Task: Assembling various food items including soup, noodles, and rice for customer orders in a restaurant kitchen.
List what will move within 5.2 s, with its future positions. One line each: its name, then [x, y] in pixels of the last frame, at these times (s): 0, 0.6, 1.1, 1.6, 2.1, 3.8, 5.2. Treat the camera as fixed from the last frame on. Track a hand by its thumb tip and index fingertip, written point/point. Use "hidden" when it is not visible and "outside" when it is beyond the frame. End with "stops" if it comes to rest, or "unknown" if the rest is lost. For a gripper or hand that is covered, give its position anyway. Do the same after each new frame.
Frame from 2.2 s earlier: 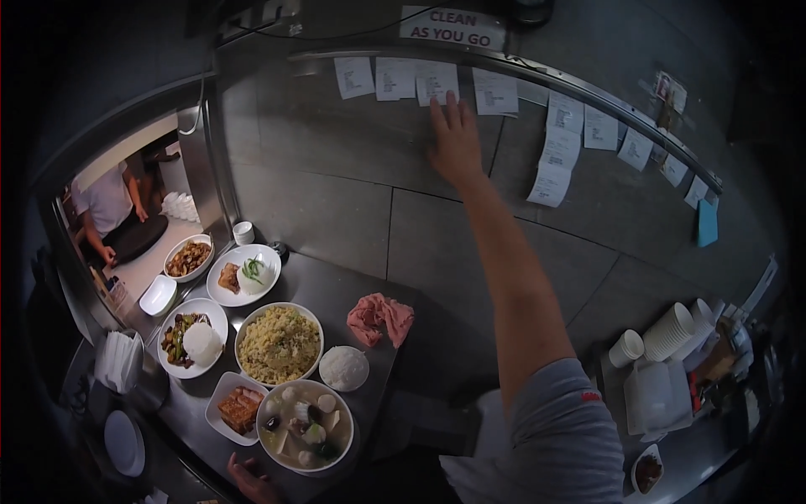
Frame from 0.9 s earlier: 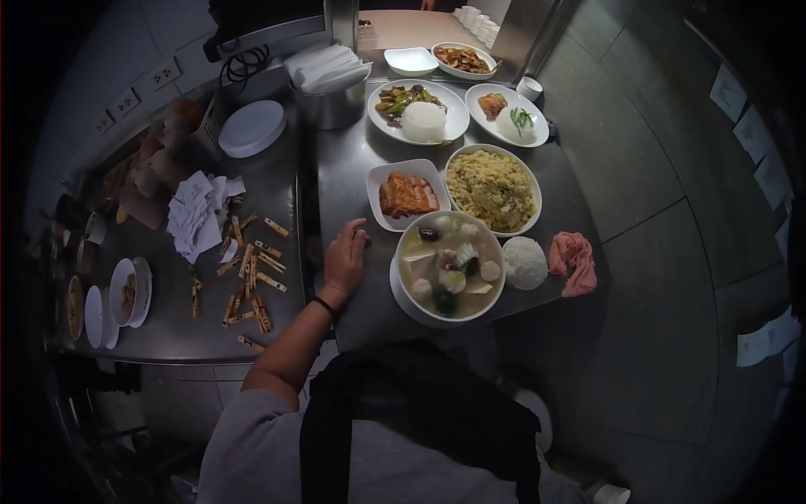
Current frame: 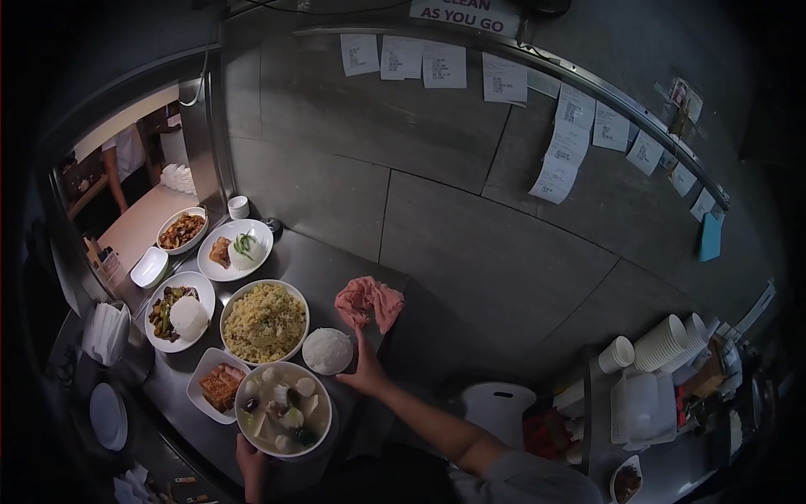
small bowl of white rice: [327, 350] [324, 305] [318, 288] stops
large bowl of soup on a plate: [283, 409] [276, 431] stops
left hand: [265, 440]/[257, 434] [268, 467]/[258, 463] [276, 460]/[266, 456] [266, 466]/[261, 460] unknown
right hand: [337, 376]/[356, 329] [319, 324]/[342, 281] [332, 302]/[333, 274] [326, 344]/[324, 339] outside unknown

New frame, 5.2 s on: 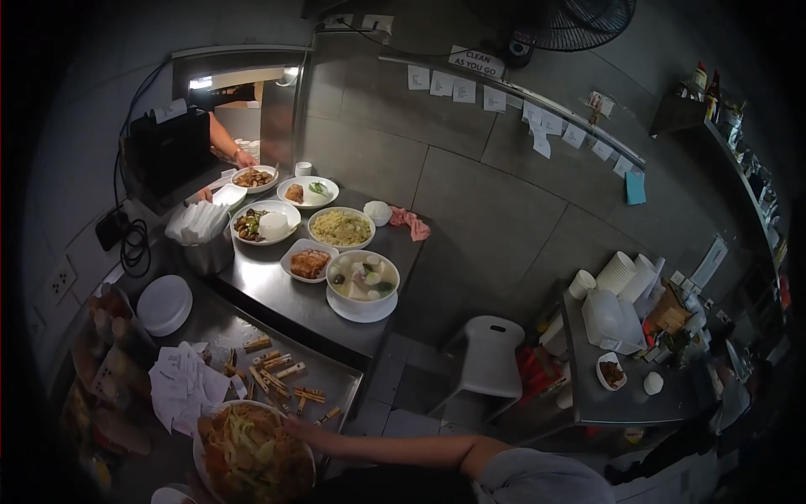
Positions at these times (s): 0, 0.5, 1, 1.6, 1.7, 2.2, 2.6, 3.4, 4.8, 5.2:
oval platter of stir-fried noodles: [254, 454] [250, 419] hidden hidden hidden [248, 449] stops
square dish of glazed meat chunks: [611, 372] [611, 372] [611, 372] [611, 372] [611, 372] [606, 375] [599, 374] [260, 351] [237, 343] [233, 371]
small bowl of white rice: [652, 382] [652, 382] [652, 382] [652, 382] [652, 382] [646, 395] [611, 398] [407, 378] [314, 383] [314, 383]
left hand: [196, 473]/[200, 460] [239, 404]/[210, 385] [349, 309]/[324, 295] [498, 294]/[494, 283] [525, 308]/[525, 292] [595, 367]/[587, 364] [586, 374]/[585, 367] [244, 373]/[243, 366] [261, 302]/[244, 300] [240, 259]/[237, 262]
right hand: [284, 422]/[280, 421] [439, 385]/[439, 384] [472, 347]/[473, 343] [631, 359]/[638, 356] [646, 373]/[654, 372] [642, 401]/[649, 383] [639, 397]/[647, 383] [427, 392]/[390, 348] [467, 263]/[464, 261] [357, 191]/[354, 192]

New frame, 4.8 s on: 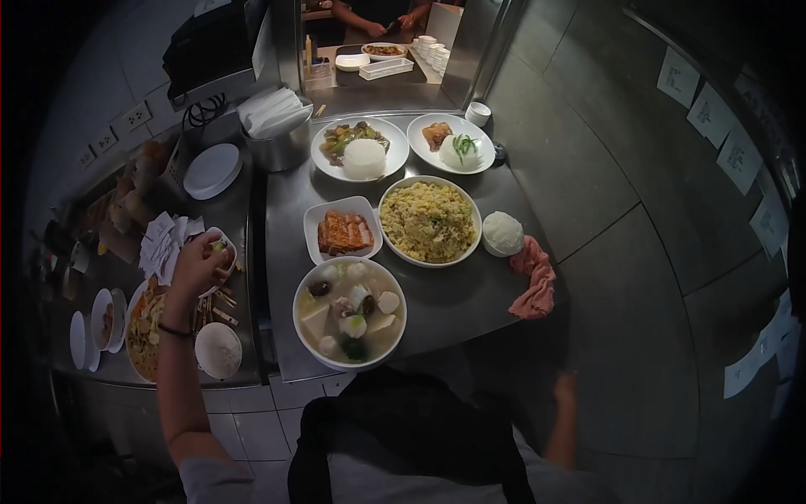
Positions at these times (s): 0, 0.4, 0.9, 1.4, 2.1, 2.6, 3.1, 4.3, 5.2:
square dish of glazed meat chunks: [217, 258] [202, 268] stops
plate of vegetable stir-fry with rice: [360, 149] [360, 149] [351, 155] [355, 145] [337, 110] [357, 90] [343, 98] stops
plate of pork and rice with green garnish: [451, 144] [451, 144] [439, 144] [414, 105] [418, 90] stops
square dish of sliced crispy pork: [343, 231] [343, 231] [343, 231] [343, 231] [343, 231] [343, 231] [343, 231] [343, 231] [347, 170]
left hand: [222, 252]/[220, 235] [304, 175]/[304, 176] [317, 189]/[313, 182] [331, 175]/[324, 167] [340, 122]/[334, 121] [368, 98]/[348, 77] [227, 229]/[217, 207] [265, 259]/[264, 251] [311, 191]/[315, 189]
right hand: [558, 382]/[560, 375] [504, 190]/[504, 189] [464, 174]/[453, 174] [426, 126]/[420, 126] [469, 123]/[467, 125] [573, 243]/[570, 225] [716, 244]/[718, 230] [507, 280]/[494, 275] [416, 194]/[419, 199]

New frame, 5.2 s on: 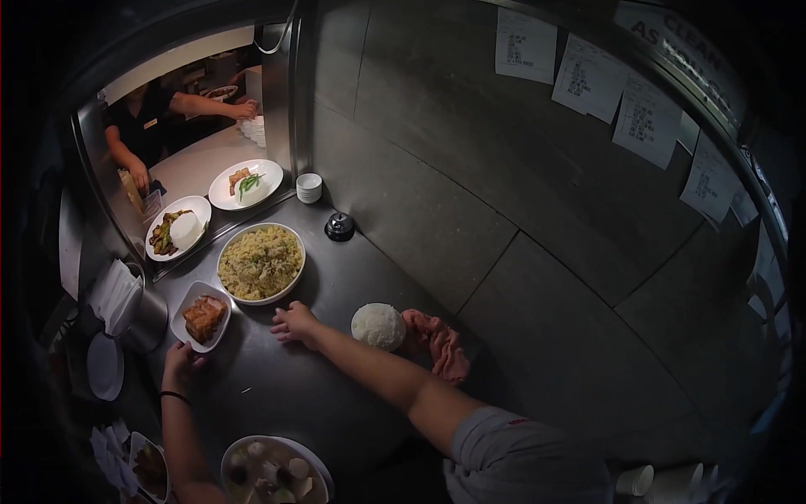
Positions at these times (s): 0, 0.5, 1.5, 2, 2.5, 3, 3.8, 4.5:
small bowl of white rice: [378, 328] [377, 324] [262, 325] [241, 318] stops
left hand: [188, 342]/[192, 337] [166, 421]/[155, 405] outside outside [197, 493]/[173, 476] [195, 503]/[170, 485] outside unknown
right hand: [279, 308]/[286, 306] [397, 347]/[393, 280] [269, 348]/[277, 290] [480, 197]/[524, 160] [588, 163]/[627, 133] [568, 201]/[607, 170] [415, 318]/[412, 297] unknown

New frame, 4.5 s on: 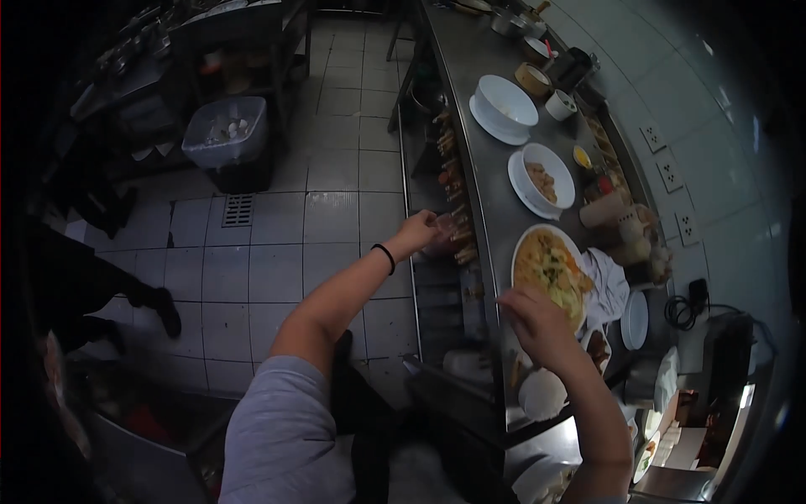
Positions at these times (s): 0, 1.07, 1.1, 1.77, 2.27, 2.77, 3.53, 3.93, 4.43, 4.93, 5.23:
wooden clothespin: hidden [432, 123] [431, 123] [559, 356] [600, 499] [593, 489] hidden hidden hidden hidden hidden
white dish of fried strips: hidden hidden hidden hidden hidden hidden [86, 435] [86, 435] [89, 417] hidden hidden
left hand: [439, 230]/[434, 219] [431, 122]/[434, 126] [425, 122]/[428, 125] [538, 311]/[560, 285] [618, 441]/[619, 432] [631, 420]/[622, 417] outside outside outside outside outside
right hand: [514, 313]/[505, 300] [466, 186]/[470, 146] [465, 186]/[468, 146] [594, 337]/[603, 320] [603, 496]/[603, 496] [592, 487]/[596, 487] unknown

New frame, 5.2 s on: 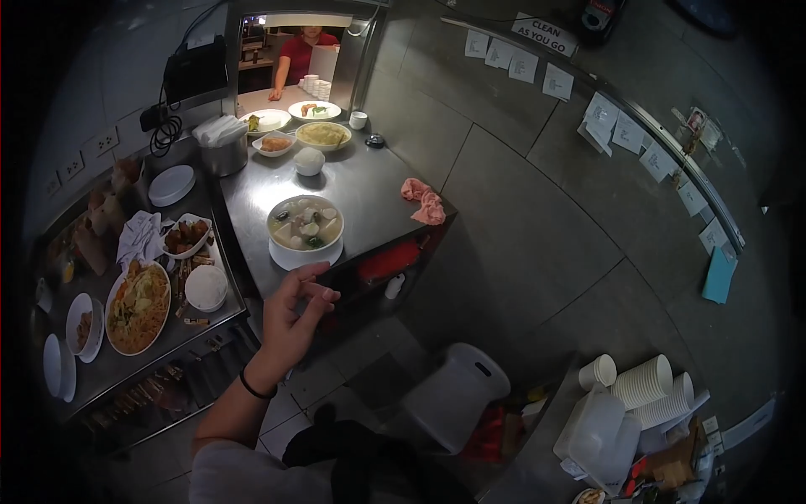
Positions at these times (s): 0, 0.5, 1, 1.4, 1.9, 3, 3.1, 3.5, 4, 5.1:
left hand: [325, 294]/[324, 268] [331, 305]/[327, 277] [346, 314]/[342, 286] [363, 350]/[359, 321] [389, 381]/[388, 355] [420, 397]/[420, 370] [420, 397]/[420, 370] [425, 398]/[427, 371] [418, 396]/[420, 370] [380, 344]/[376, 316]

